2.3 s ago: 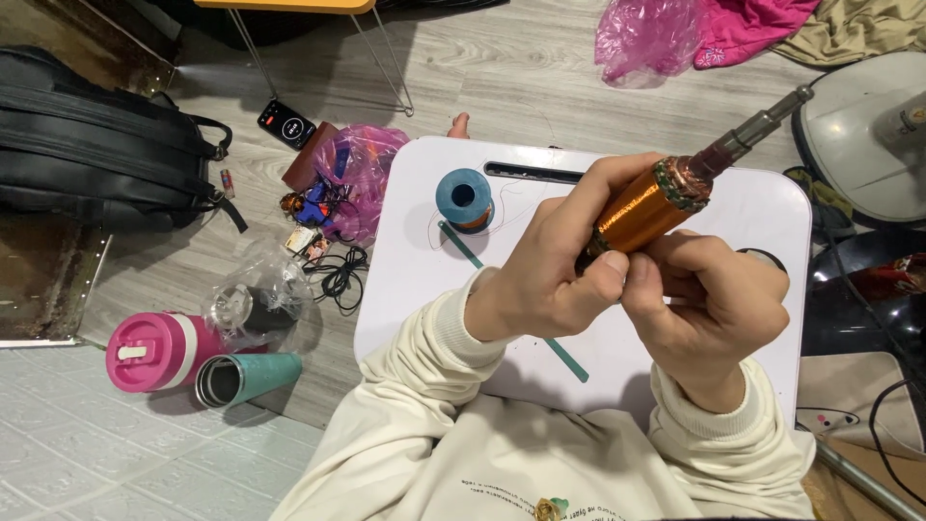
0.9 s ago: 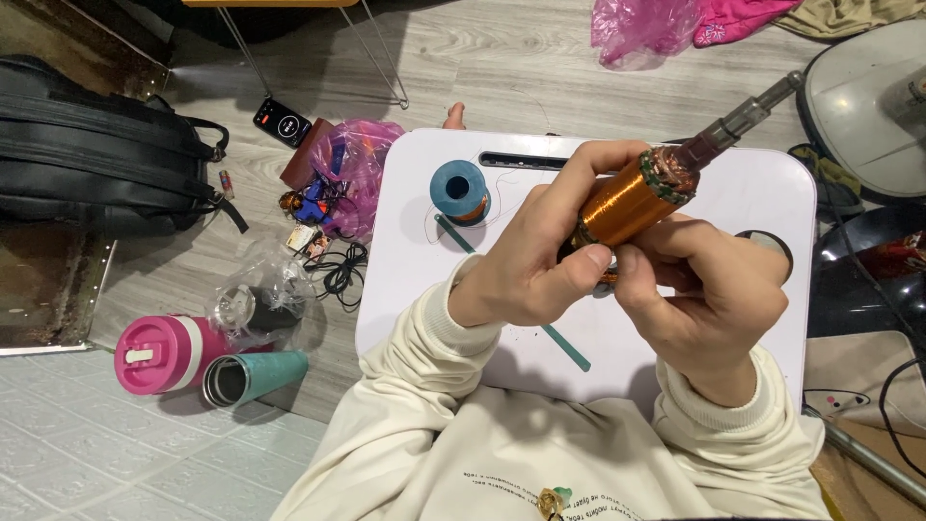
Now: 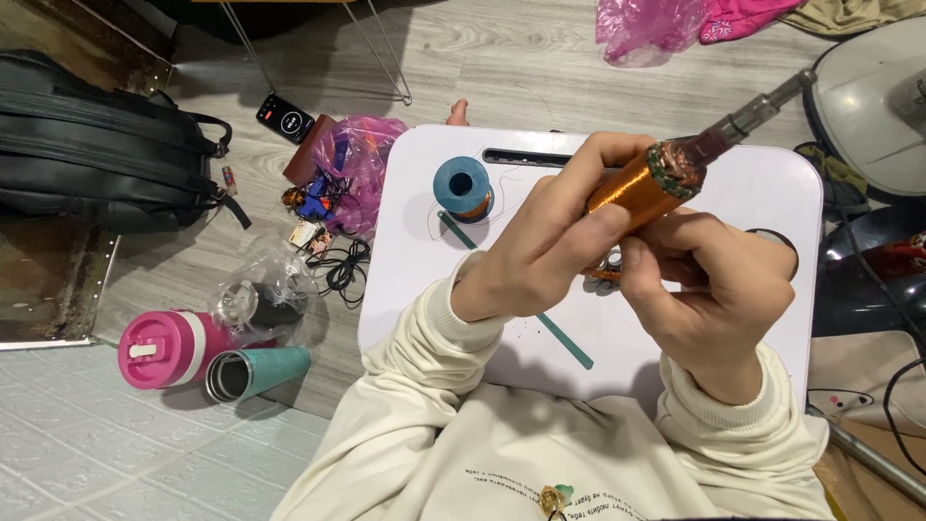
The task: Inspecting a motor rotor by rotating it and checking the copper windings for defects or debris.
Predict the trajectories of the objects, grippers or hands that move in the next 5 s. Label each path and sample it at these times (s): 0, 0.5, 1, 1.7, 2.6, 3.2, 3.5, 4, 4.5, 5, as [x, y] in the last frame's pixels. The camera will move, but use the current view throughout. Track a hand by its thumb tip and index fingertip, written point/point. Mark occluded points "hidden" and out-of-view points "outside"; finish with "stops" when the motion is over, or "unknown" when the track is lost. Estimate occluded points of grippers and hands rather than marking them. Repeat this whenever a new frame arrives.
copper-wound motor rotor: [655, 182] [672, 169] [666, 175] [677, 177] [661, 176] [660, 171] [659, 169] [654, 178] [659, 175] [658, 188]
left hand: [618, 212]/[659, 156] [629, 194]/[669, 134] [613, 226]/[660, 139] [641, 211]/[668, 138] [622, 207]/[670, 146] [634, 210]/[664, 130] [621, 196]/[664, 134] [623, 213]/[664, 156] [609, 202]/[656, 131] [593, 190]/[665, 140]
right hand: [638, 234]/[653, 249] [651, 216]/[656, 231] [646, 223]/[657, 237] [645, 217]/[659, 244] [640, 222]/[648, 238] [645, 219]/[656, 237] [646, 215]/[650, 232] [646, 217]/[652, 227] [646, 219]/[653, 236] [641, 222]/[638, 221]

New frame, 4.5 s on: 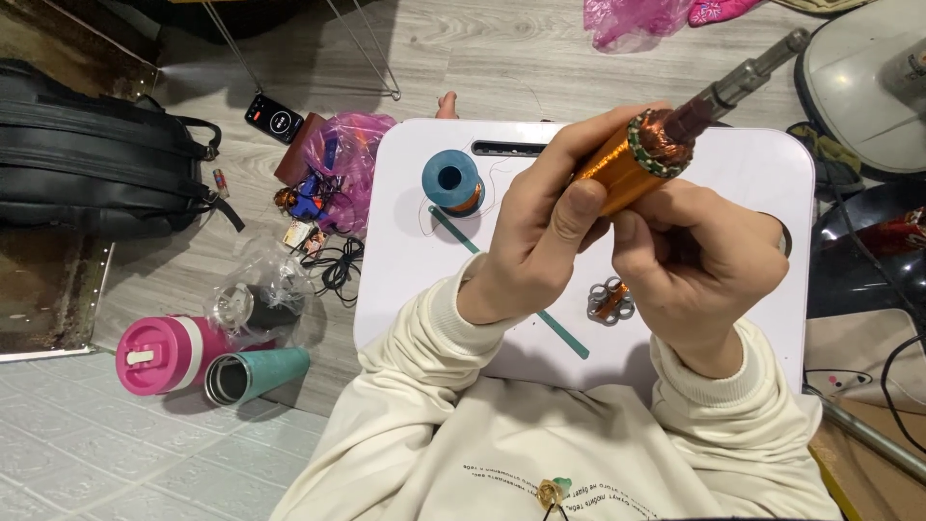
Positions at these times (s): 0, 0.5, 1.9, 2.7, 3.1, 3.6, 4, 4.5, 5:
left hand: [587, 187]/[636, 113] [570, 176]/[644, 121] [581, 176]/[636, 115] [607, 192]/[639, 107] [607, 217]/[637, 118] [604, 218]/[636, 118] [598, 216]/[628, 119] [609, 215]/[629, 123] [591, 213]/[640, 121]
right hand: [630, 204]/[637, 221] [623, 207]/[621, 206] [621, 203]/[623, 209] [638, 202]/[644, 219] [634, 205]/[640, 222] [634, 206]/[642, 226] [627, 204]/[636, 225] [637, 204]/[644, 224] [641, 208]/[641, 220]

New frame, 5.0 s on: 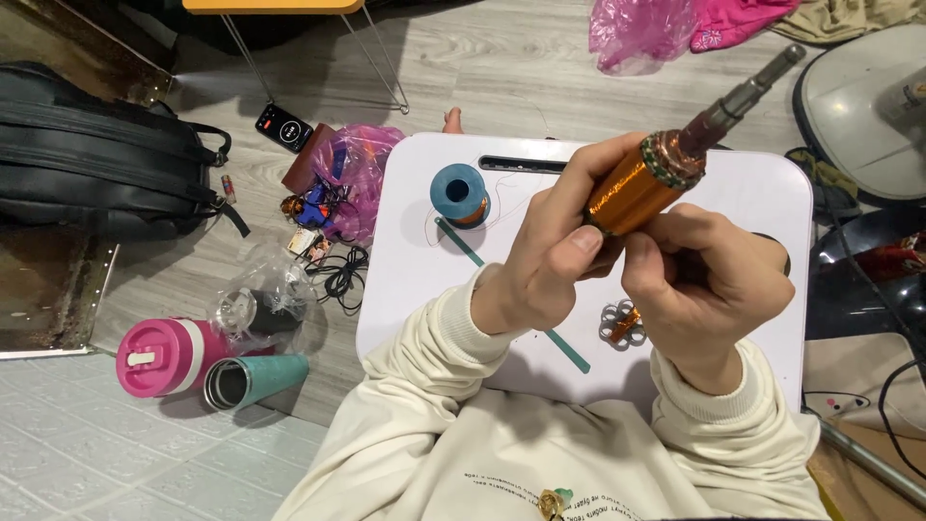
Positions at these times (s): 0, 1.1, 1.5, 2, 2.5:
left hand: [600, 231]/[648, 145] [593, 224]/[641, 150] [583, 221]/[636, 150] [602, 222]/[632, 167] [612, 222]/[631, 161]

